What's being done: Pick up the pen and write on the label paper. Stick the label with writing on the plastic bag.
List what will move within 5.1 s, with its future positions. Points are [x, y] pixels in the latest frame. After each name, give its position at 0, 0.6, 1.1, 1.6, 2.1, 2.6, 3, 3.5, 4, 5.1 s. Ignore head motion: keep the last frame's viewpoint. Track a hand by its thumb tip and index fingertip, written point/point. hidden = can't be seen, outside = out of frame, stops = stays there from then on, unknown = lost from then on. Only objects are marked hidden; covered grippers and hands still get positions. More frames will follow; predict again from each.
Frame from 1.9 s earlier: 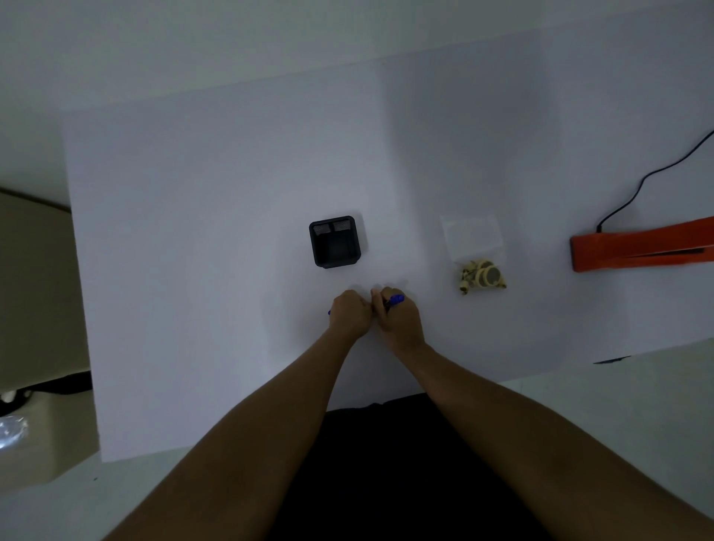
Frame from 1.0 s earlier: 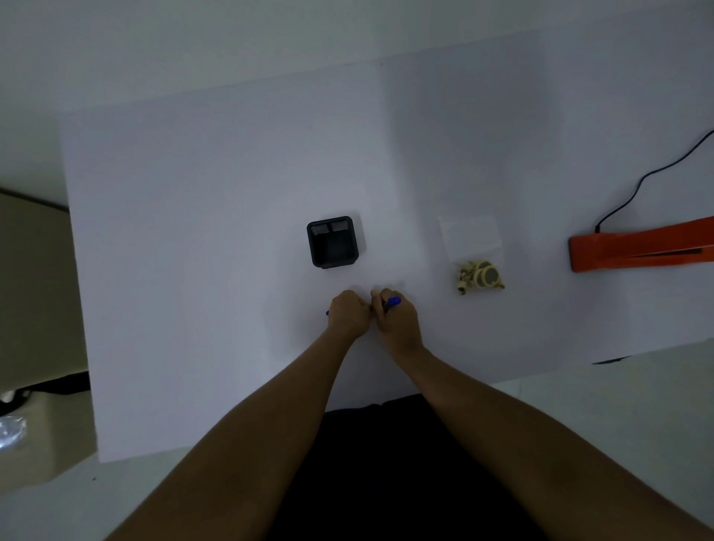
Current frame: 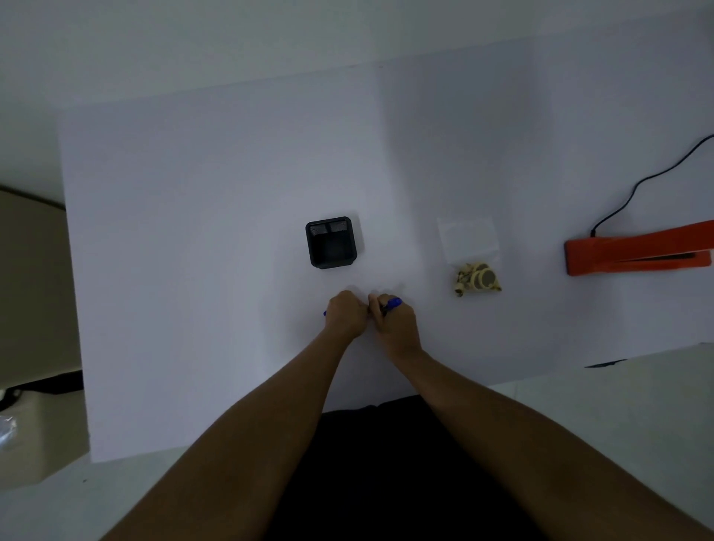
blue marker pen: [392, 305] [394, 303] [395, 305] [398, 307] [436, 304] [431, 287] [422, 264] [434, 263] [436, 241] [307, 216]
blue pen cap: [325, 313] [325, 314] [326, 314] [326, 315] [323, 314] [345, 285] [342, 253] [357, 258] [363, 241] [286, 209]
black mesh pen holder: [331, 242] [331, 242] [331, 242] [331, 242] [331, 242] [331, 242] [331, 242] [331, 242] [331, 242] [321, 221]
left hand: [364, 306]/[359, 317] [363, 308]/[361, 317] [363, 307]/[361, 317] [367, 309]/[362, 320] [330, 326]/[317, 303] [334, 284]/[343, 281] [326, 254]/[344, 245] [347, 261]/[363, 252] [348, 233]/[370, 246] [294, 206]/[295, 211]
right hand: [375, 297]/[377, 318] [377, 297]/[378, 317] [377, 298]/[380, 319] [380, 290]/[378, 308] [414, 286]/[408, 307] [426, 257]/[383, 277] [416, 221]/[375, 252] [426, 220]/[387, 255] [425, 192]/[387, 234] [341, 228]/[341, 230]

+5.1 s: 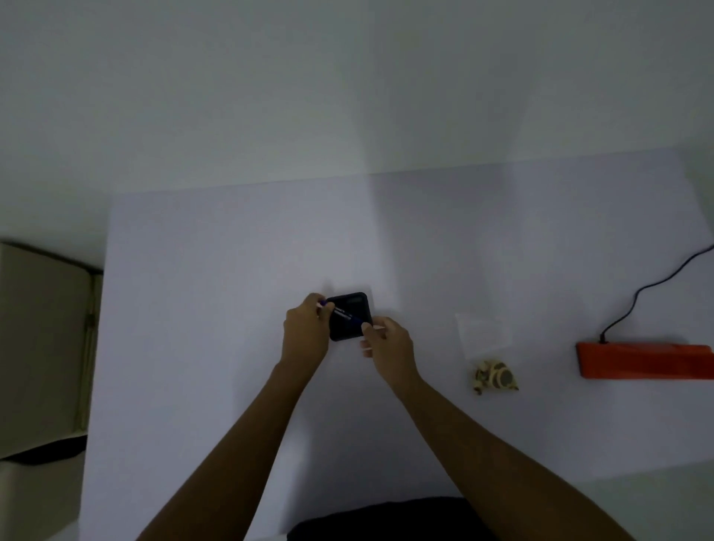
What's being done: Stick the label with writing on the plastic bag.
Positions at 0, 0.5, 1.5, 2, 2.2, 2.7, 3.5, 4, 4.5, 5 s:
blue marker pen: [338, 312] [329, 271] stops
blue pen cap: [319, 305] [311, 258] stops
black mesh pen holder: [349, 316] [335, 275] stops
small white label: hidden hidden [442, 411] [440, 410] [440, 413] [439, 413] [519, 408] [544, 357] [511, 338] [507, 334]
left hand: [327, 303]/[326, 306] [311, 268]/[307, 267] [424, 414]/[424, 410] [426, 411]/[424, 402] [436, 407]/[426, 403] [423, 407]/[422, 401] [489, 390]/[480, 385] [505, 355]/[505, 361] [485, 339]/[485, 348] [478, 335]/[479, 345]
right hand: [368, 324]/[367, 324] [354, 277]/[352, 283] [454, 419]/[443, 401] [446, 411]/[436, 398] [444, 414]/[431, 404] [452, 420]/[431, 408] [492, 394]/[484, 394] [518, 354]/[514, 351] [498, 339]/[496, 342] [493, 336]/[495, 341]

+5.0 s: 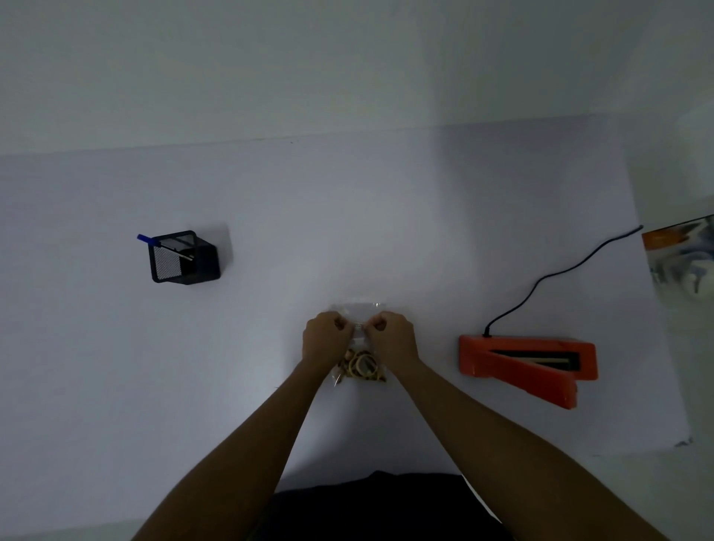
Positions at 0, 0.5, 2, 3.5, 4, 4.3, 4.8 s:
small white label: [359, 329] [359, 329] [357, 331] [358, 326] [364, 329] [347, 288] [339, 272]
clear plastic bag of brass parts: [359, 350] [359, 350] [358, 350] [360, 349] [362, 359] [345, 313] [344, 299]
left hand: [348, 326]/[347, 337] [349, 327]/[349, 335] [350, 325]/[342, 329] [339, 326]/[336, 325] [336, 366]/[335, 375] [320, 340]/[320, 334] [327, 329]/[326, 326]
right hand: [366, 326]/[369, 332] [366, 324]/[369, 332] [367, 324]/[378, 327] [379, 327]/[378, 328] [388, 365]/[386, 365] [378, 329]/[373, 318] [385, 366]/[384, 346]

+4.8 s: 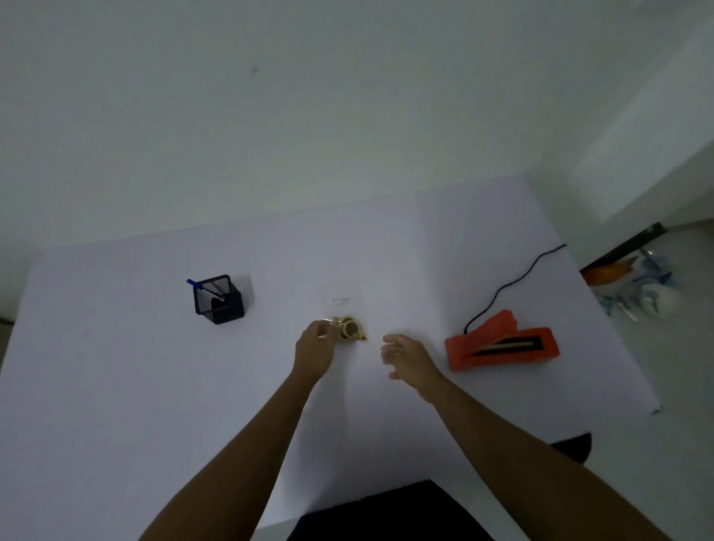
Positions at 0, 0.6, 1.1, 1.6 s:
orange heat sealer: [501, 346] [507, 348] [486, 318] [469, 273]
left hand: [336, 325]/[335, 328] [474, 341]/[474, 347] [480, 305]/[465, 316] [458, 256]/[442, 271]
right hand: [385, 356]/[382, 343] [543, 394]/[555, 377] [530, 344]/[531, 324] [509, 299]/[509, 278]

